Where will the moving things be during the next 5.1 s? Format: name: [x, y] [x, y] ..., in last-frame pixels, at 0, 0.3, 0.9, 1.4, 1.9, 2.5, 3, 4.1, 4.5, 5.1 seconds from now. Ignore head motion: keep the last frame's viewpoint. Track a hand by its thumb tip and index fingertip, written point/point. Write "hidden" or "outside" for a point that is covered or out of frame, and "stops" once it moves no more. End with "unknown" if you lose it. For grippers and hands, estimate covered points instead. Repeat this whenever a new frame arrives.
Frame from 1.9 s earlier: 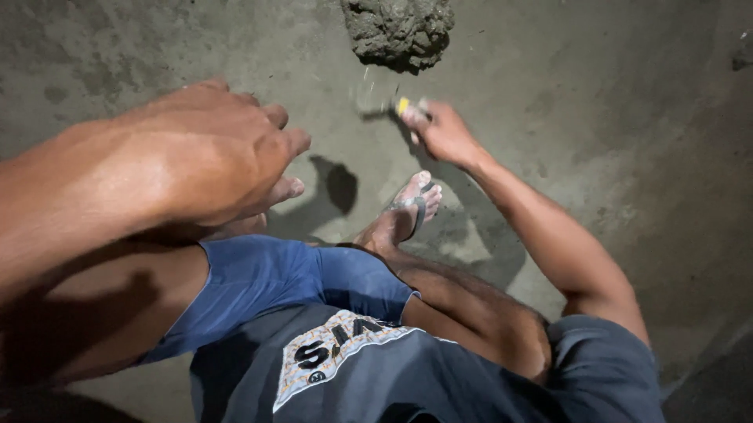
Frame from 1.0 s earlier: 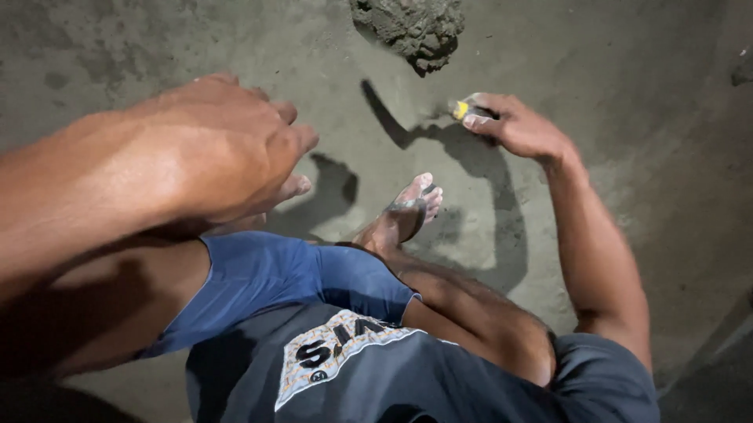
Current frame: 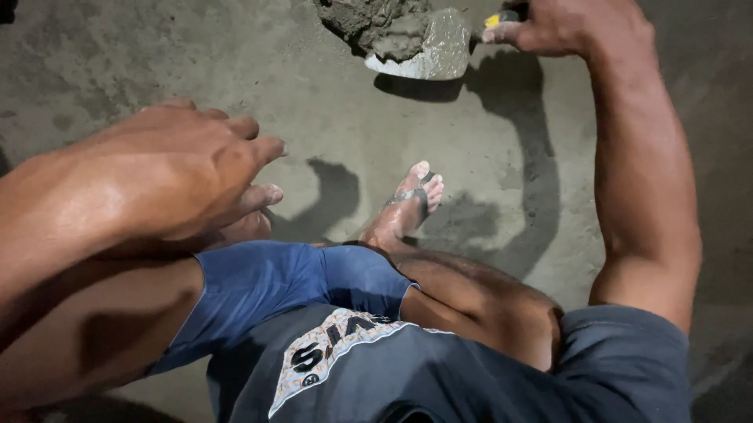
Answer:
steel trowel with yellow and black handle: [441, 55] [430, 45] [406, 70] [415, 54] [403, 74] [425, 37] [410, 30] [439, 4] [469, 33] [416, 22]
left hand: [271, 213]/[261, 171] [274, 201]/[264, 165] [270, 201]/[253, 179] [266, 203]/[250, 177] [262, 204]/[246, 174] [257, 211]/[242, 178] [260, 203]/[246, 175] [263, 201]/[251, 169] [256, 204]/[244, 171] [257, 205]/[239, 178]

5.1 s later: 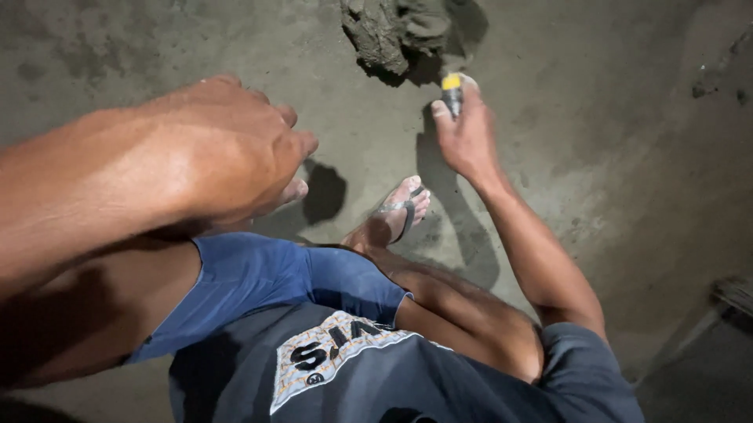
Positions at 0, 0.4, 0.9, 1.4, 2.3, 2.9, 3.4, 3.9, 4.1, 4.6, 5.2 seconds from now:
steel trowel with yellow and black handle: [456, 42] [466, 25] [452, 26] [468, 37] [454, 59] [457, 32] [447, 121] [444, 71] [445, 72] [450, 84] [393, 85]
right hand: [440, 104]/[449, 83] [453, 90]/[465, 60] [464, 45]/[473, 32] [463, 104]/[476, 68] [444, 105]/[452, 108] [453, 92]/[467, 67] [495, 124]/[504, 118] [504, 80]/[509, 67] [502, 82]/[514, 52] [474, 90]/[491, 98] [441, 90]/[453, 103]

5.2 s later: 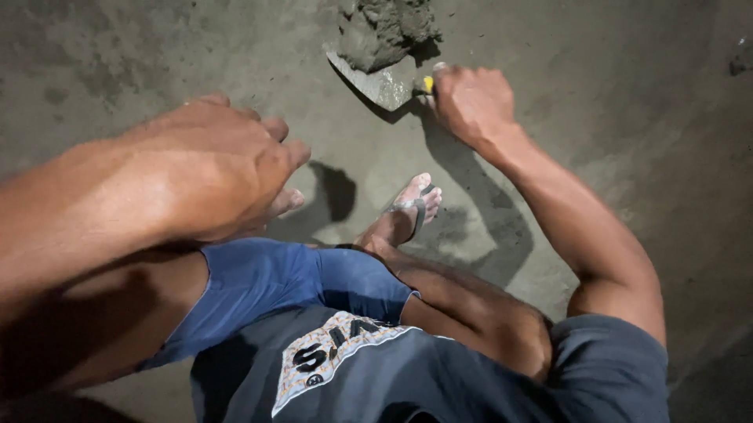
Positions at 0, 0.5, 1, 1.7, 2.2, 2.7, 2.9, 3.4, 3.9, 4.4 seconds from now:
steel trowel with yellow and black handle: [389, 86] [389, 95] [473, 72] [439, 60] [443, 28] outside [450, 12] [443, 13] [442, 52] [437, 37]
right hand: [439, 87]/[452, 99] [432, 114]/[443, 124] [471, 124]/[483, 120] [442, 111]/[454, 106] [435, 99]/[446, 56] [499, 36]/[520, 11] [468, 33]/[482, 10] [469, 84]/[471, 44] [437, 109]/[444, 103] [425, 109]/[435, 79]

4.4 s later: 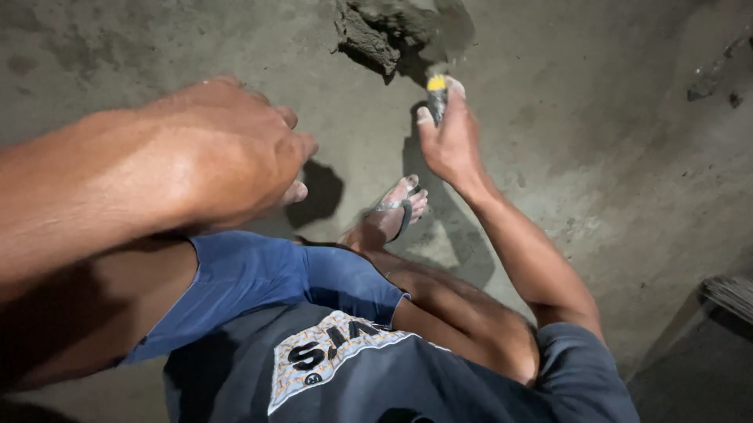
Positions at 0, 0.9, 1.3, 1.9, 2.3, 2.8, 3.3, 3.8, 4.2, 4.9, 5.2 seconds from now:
steel trowel with yellow and black handle: [442, 40] [409, 111] [423, 73] [419, 92] [344, 108] [377, 68] [389, 46] [389, 43] [363, 41] [377, 42] [410, 42]
right hand: [426, 110]/[437, 81] [456, 129]/[460, 132] [465, 96]/[474, 91] [464, 97]/[449, 118] [377, 127]/[383, 142] [413, 95]/[412, 116] [424, 73]/[422, 102] [418, 63]/[426, 98] [395, 68]/[400, 90] [409, 66]/[409, 98] [440, 69]/[434, 89]

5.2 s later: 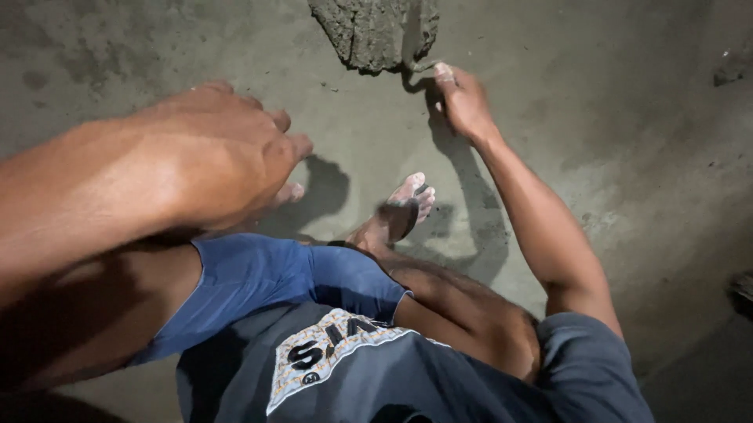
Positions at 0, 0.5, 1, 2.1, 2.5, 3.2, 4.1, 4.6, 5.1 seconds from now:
steel trowel with yellow and black handle: [411, 40] [400, 47] [413, 44] [451, 50] [415, 54] [446, 63] [491, 43] [455, 40] [487, 27]
right hand: [442, 67]/[438, 87] [431, 65]/[434, 91] [449, 66]/[458, 91] [473, 72]/[464, 93] [444, 89]/[449, 100] [478, 91]/[489, 107] [495, 94]/[500, 92] [464, 103]/[471, 90] [465, 78]/[485, 51]

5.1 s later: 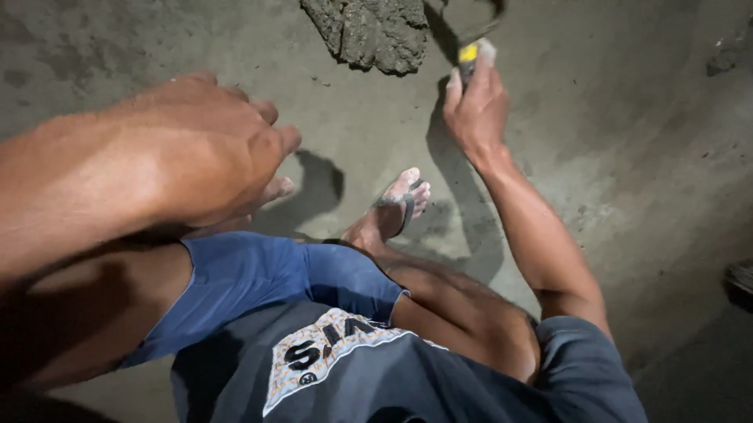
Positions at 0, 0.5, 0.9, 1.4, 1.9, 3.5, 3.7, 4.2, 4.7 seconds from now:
steel trowel with yellow and black handle: [475, 21] [480, 16] [477, 14] [485, 12] [484, 12] [441, 10] [406, 23] hidden hidden
left hand: [287, 189]/[272, 154] [285, 190]/[264, 155] [286, 192]/[265, 156] [286, 194]/[264, 157] [284, 191]/[262, 158] [287, 197]/[263, 159] [283, 193]/[265, 156] [267, 212]/[249, 178] [291, 206]/[271, 175]
right hand: [455, 74]/[474, 46] [453, 72]/[478, 46] [455, 70]/[478, 47] [458, 65]/[484, 38] [458, 61]/[485, 33] [433, 76]/[442, 51] [424, 96]/[434, 71] unknown

